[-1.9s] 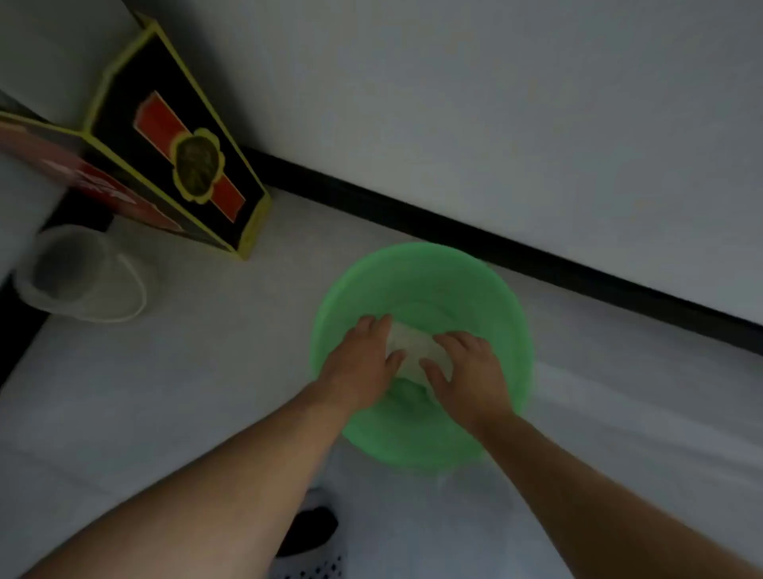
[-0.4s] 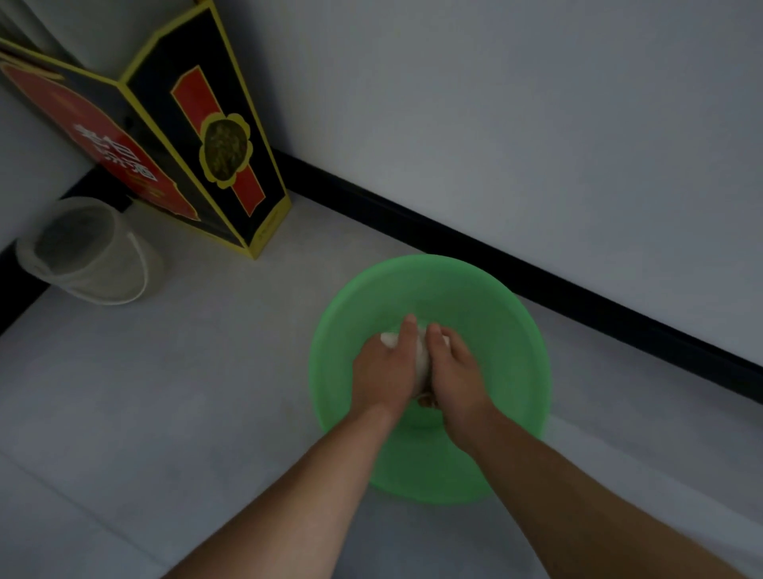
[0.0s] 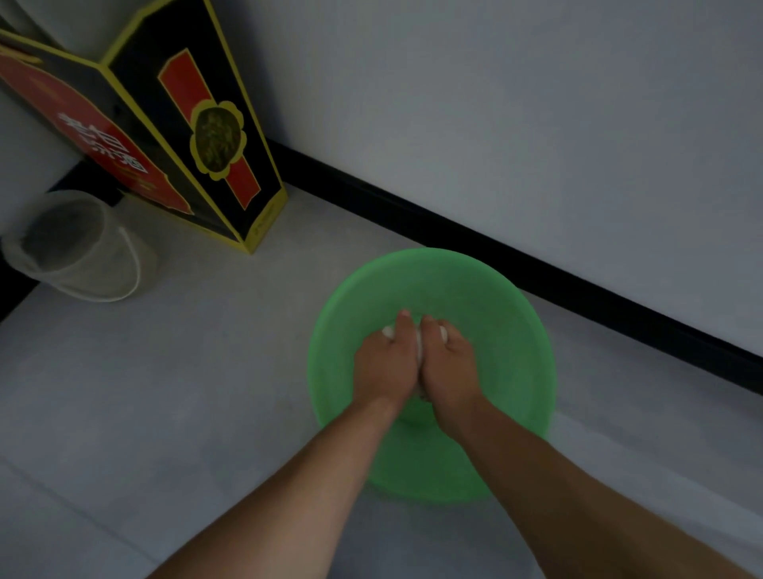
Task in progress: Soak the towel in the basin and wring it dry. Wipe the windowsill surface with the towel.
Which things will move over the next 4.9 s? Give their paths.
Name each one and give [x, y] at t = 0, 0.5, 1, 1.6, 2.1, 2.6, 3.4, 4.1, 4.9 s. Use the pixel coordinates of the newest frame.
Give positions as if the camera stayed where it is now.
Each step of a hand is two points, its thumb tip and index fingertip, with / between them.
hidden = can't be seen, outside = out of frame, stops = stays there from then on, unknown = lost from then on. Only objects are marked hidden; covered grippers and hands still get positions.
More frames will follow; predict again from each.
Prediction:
white towel: [418, 346] [423, 332] [422, 336] [413, 332] [414, 317] hidden hidden hidden outside
left hand: [402, 309]/[415, 351] [419, 311]/[415, 319] [408, 306]/[425, 333] [403, 308]/[411, 328] [398, 298]/[386, 303] unknown
right hand: [425, 320]/[417, 345] [431, 316]/[434, 314] [424, 314]/[418, 330] [425, 314]/[424, 330] [433, 306]/[438, 285] unknown

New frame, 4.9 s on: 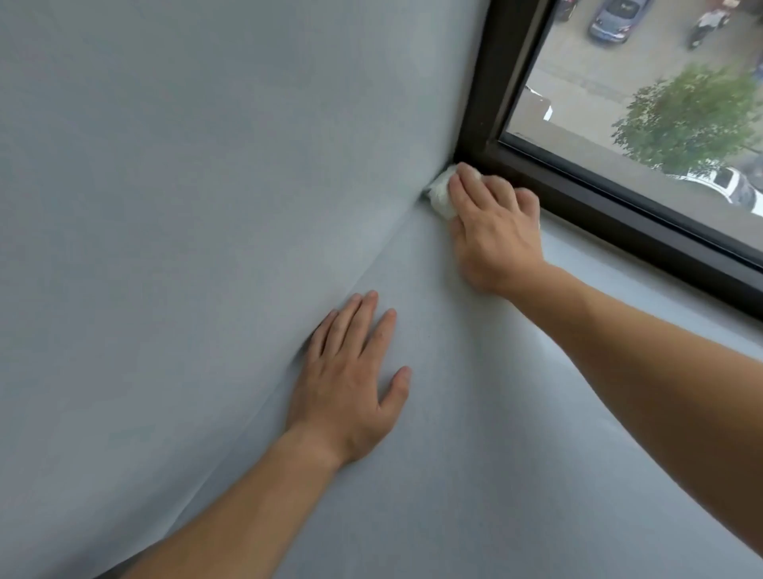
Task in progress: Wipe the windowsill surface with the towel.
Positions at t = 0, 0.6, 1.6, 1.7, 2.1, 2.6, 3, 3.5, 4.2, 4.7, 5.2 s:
white towel: [445, 193] [406, 270] [372, 301] [347, 359] [304, 434] [312, 411] [313, 523] [266, 548] outside [341, 521] [509, 251]
left hand: [402, 367]/[385, 314] [366, 393]/[354, 351] [337, 459]/[320, 398] [331, 462]/[312, 402] [292, 574]/[269, 498] [293, 574]/[266, 497] outside outside outside outside [400, 432]/[396, 366]
right hand: [454, 218]/[455, 180] [420, 291]/[406, 253] [385, 326]/[379, 281] [367, 388]/[349, 345] [328, 468]/[304, 420] [331, 433]/[315, 386] [346, 542]/[310, 498] [302, 550]/[250, 532] outside [378, 538]/[341, 503] [513, 280]/[506, 243]

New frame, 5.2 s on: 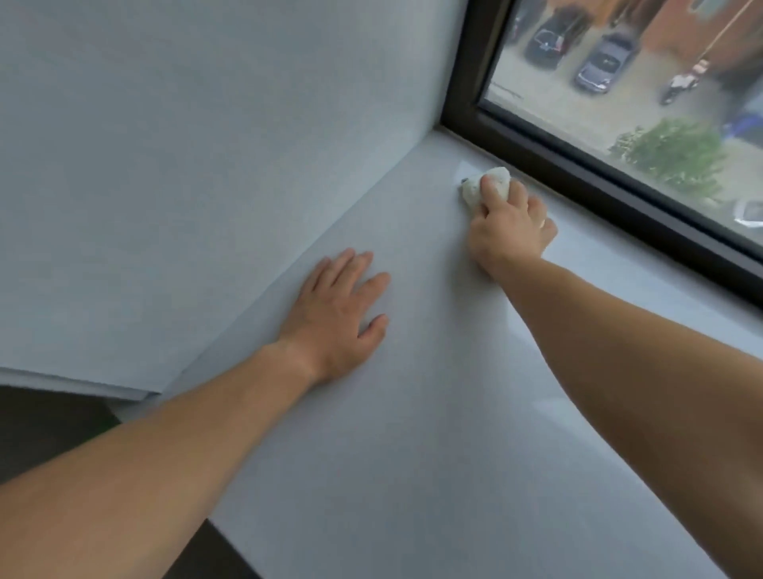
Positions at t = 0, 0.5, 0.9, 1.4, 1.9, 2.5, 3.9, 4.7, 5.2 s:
white towel: [484, 191] [460, 211] [451, 235] [488, 245] [427, 278] [376, 335] [296, 425] [411, 327] [511, 265]
left hand: [383, 316]/[382, 273] [386, 317]/[388, 270] [384, 313]/[385, 267] [372, 309]/[375, 263] [338, 297]/[351, 252] [273, 362]/[299, 310] [328, 332]/[351, 304] [326, 345]/[340, 300] [427, 284]/[434, 244]
right hand: [485, 214]/[482, 186] [469, 233]/[470, 202] [456, 265]/[461, 228] [487, 267]/[498, 240] [421, 308]/[436, 271] [371, 369]/[388, 329] [278, 483]/[297, 424] [413, 366]/[421, 321] [504, 292]/[523, 259]

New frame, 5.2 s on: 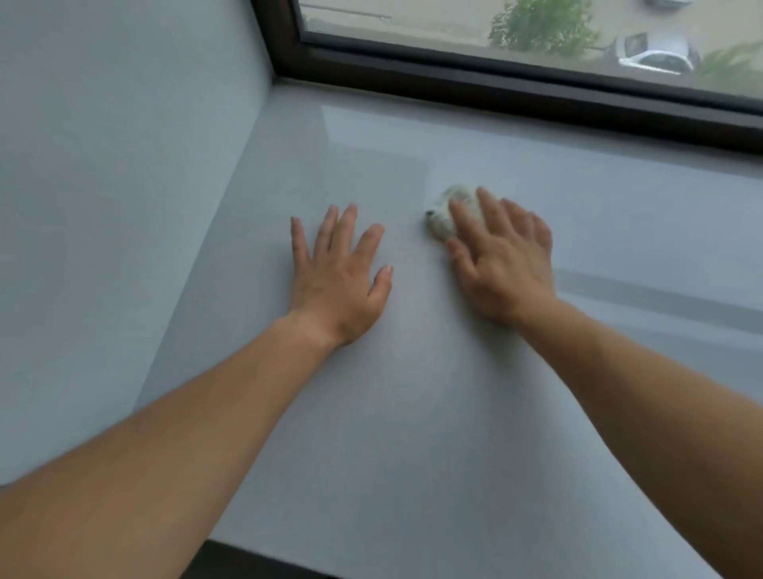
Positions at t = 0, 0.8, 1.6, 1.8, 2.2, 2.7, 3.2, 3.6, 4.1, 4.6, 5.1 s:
white towel: [449, 214] [477, 140] [569, 175] [521, 234] [530, 285] [570, 313] [593, 345] [578, 410] [549, 505] [581, 502] [625, 379]
left hand: [384, 267]/[374, 225] [427, 238]/[420, 194] [430, 235]/[423, 191] [435, 233]/[424, 194] [483, 330]/[467, 282] [478, 346]/[464, 291] [483, 406]/[463, 345] [487, 409]/[471, 352] [500, 419]/[488, 367] [510, 413]/[488, 377] [533, 388]/[508, 333]
right hand: [454, 241]/[457, 202] [482, 163]/[486, 132] [569, 197]/[581, 168] [527, 270]/[527, 227] [541, 323]/[536, 280] [578, 348]/[578, 303] [591, 384]/[596, 337] [581, 455]/[586, 401] [551, 558]/[560, 495] [593, 555]/[581, 496] [642, 415]/[630, 369]

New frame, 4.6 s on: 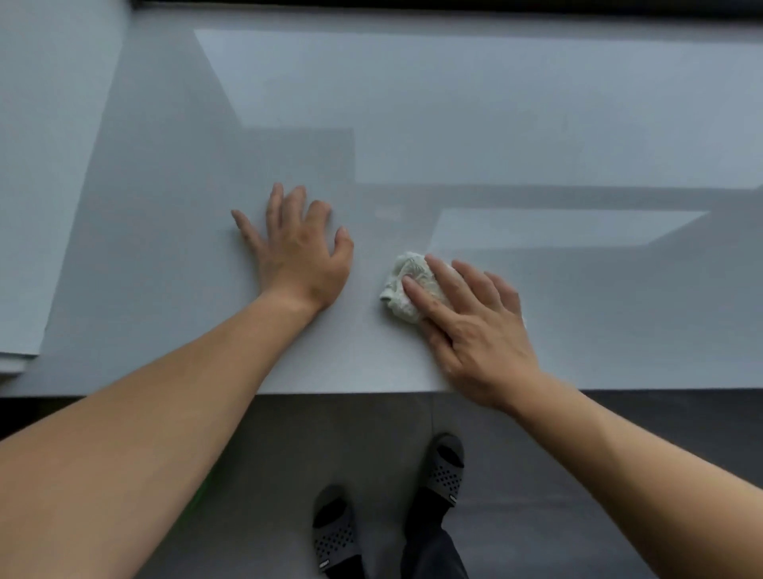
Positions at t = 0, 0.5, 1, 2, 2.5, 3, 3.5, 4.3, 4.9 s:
white towel: [407, 286] [437, 187] [448, 116] [387, 24] [472, 31] [480, 54] [486, 90] [486, 163] [470, 271]
left hand: [339, 231]/[326, 215] [360, 210]/[336, 173] [362, 209]/[338, 174] [391, 103]/[367, 71] [391, 99]/[366, 67] [389, 95]/[365, 67] [393, 104]/[386, 89] [413, 199]/[391, 166] [435, 260]/[412, 221]
right hand: [422, 325]/[407, 283] [454, 212]/[442, 178] [452, 142]/[451, 110] [394, 40]/[388, 19] [475, 50]/[478, 24] [487, 66]/[486, 44] [487, 112]/[489, 84] [495, 193]/[490, 155] [497, 307]/[477, 263]

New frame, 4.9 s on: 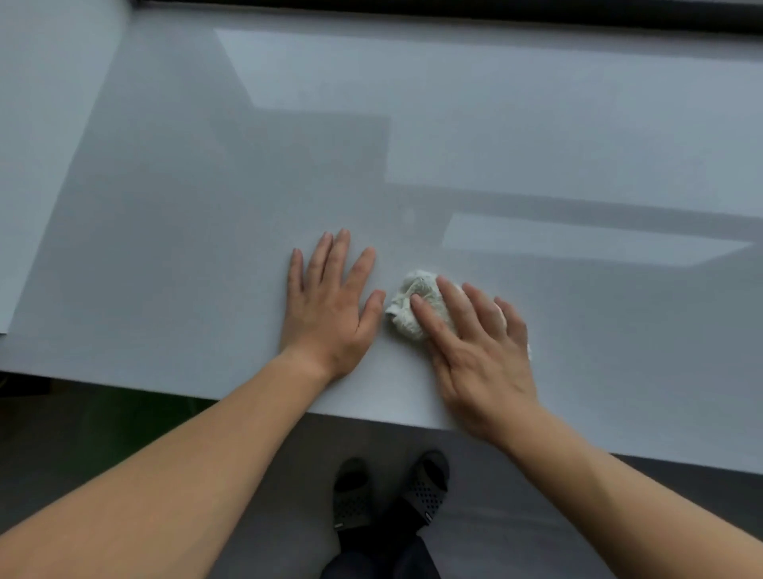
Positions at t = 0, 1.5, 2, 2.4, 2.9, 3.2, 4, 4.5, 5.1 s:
white towel: [414, 304] [553, 271] [543, 221] [543, 173] [521, 145] [547, 87] [483, 37] [569, 56] [602, 76]
left hand: [376, 292]/[365, 247] [457, 268]/[436, 222] [458, 267]/[439, 221] [457, 262]/[436, 228] [462, 153]/[450, 114] [462, 148]/[449, 119] [483, 120]/[458, 85] [484, 117]/[467, 81] [500, 132]/[477, 103]
right hand: [436, 345]/[422, 298] [560, 305]/[561, 262] [550, 256]/[548, 212] [548, 207]/[546, 166] [535, 171]/[527, 136] [550, 111]/[548, 77] [491, 60]/[485, 29] [577, 79]/[574, 48] [604, 98]/[605, 68]

